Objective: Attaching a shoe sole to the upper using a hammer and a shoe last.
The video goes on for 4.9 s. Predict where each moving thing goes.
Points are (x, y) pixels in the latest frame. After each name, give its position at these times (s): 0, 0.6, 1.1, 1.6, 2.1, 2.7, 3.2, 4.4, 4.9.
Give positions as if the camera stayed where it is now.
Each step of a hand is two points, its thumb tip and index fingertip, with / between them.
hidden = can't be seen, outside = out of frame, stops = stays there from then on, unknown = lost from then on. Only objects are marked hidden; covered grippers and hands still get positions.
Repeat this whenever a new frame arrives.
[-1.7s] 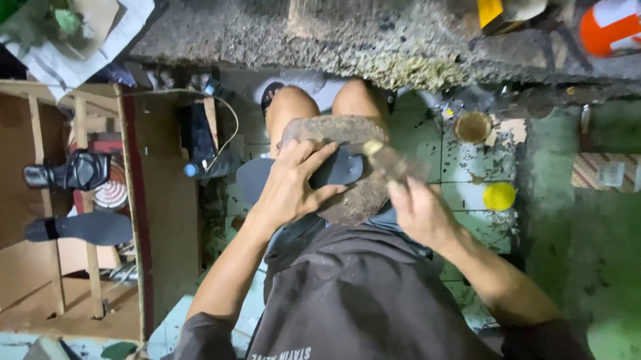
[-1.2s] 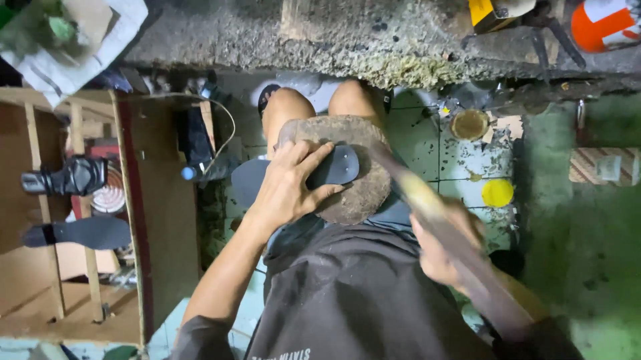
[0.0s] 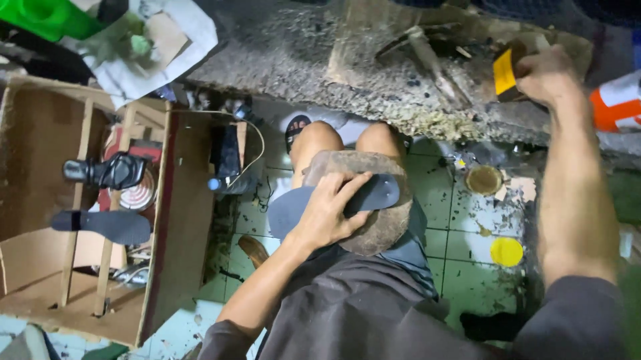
dark shoe sole: (334, 203) (344, 193) (329, 199) (326, 201) (324, 197) (331, 195) (334, 193) (325, 196) (324, 201)
wooden-handled hammer: (433, 62) (433, 62) (433, 62) (433, 62) (433, 62) (433, 62) (433, 62) (433, 62) (398, 201)
small metal nail: hidden hidden hidden (366, 200) (364, 193) (361, 200) (381, 193) (361, 193) (357, 198)
left hand: (369, 209)/(369, 174) (370, 205)/(358, 157) (361, 210)/(358, 163) (361, 200)/(364, 194) (358, 195)/(358, 190) (355, 200)/(355, 182) (355, 208)/(354, 154) (359, 206)/(349, 167) (350, 211)/(343, 177)
right hand: (520, 78)/(514, 75) (532, 61)/(530, 61) (377, 195)/(364, 165) (371, 197)/(359, 176) (373, 203)/(368, 192) (370, 202)/(367, 199) (387, 195)/(383, 193) (419, 101)/(423, 102) (410, 203)/(411, 197)

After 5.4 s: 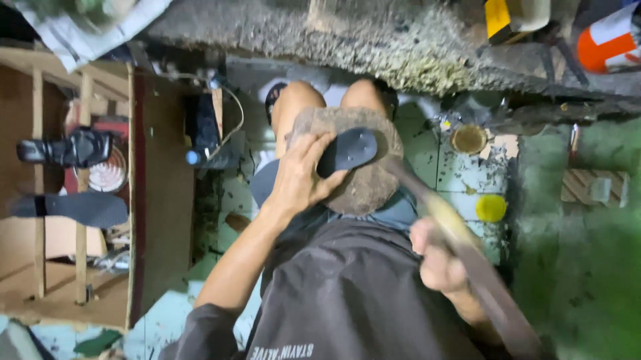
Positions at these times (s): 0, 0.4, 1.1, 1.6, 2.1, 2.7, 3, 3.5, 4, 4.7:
wooden-handled hammer: (449, 235) (430, 250) outside outside outside outside outside (430, 100) (438, 186) (472, 246)
small metal nail: (351, 158) (354, 158) (348, 158) (353, 155) (358, 166) (356, 172) (354, 171) stops
left hand: (345, 174)/(336, 136) (347, 173)/(337, 136) (344, 171)/(331, 136) (350, 170)/(337, 133) (356, 178)/(346, 139) stops
right hand: (410, 223)/(410, 221) (386, 204)/(383, 190) outside (508, 24)/(501, 22) (496, 19)/(490, 12) (356, 146)/(354, 142) (355, 151)/(353, 149) (394, 23)/(414, 5) (418, 167)/(422, 166) (384, 208)/(391, 201)

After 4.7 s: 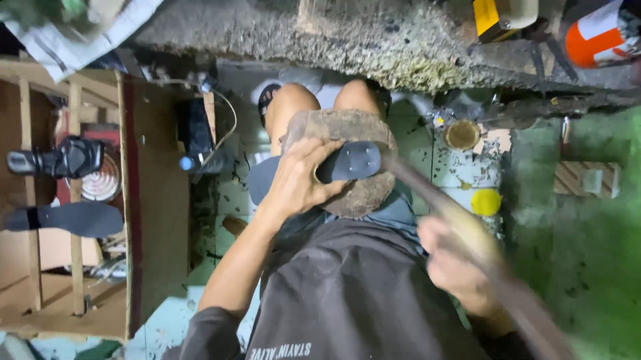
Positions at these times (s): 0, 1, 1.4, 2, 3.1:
dark shoe sole: (316, 169) (313, 144) (369, 92) (380, 95) (492, 281)
wooden-handled hammer: (466, 245) (420, 25) stops
left hand: (343, 183)/(341, 145) (354, 167)/(355, 147) (378, 170)/(363, 145) (372, 158)/(374, 147) (424, 258)/(427, 245)
right hand: (379, 209)/(386, 202) (356, 160)/(354, 129) (417, 129)/(396, 117) (397, 154)/(399, 164) (511, 296)/(508, 302)

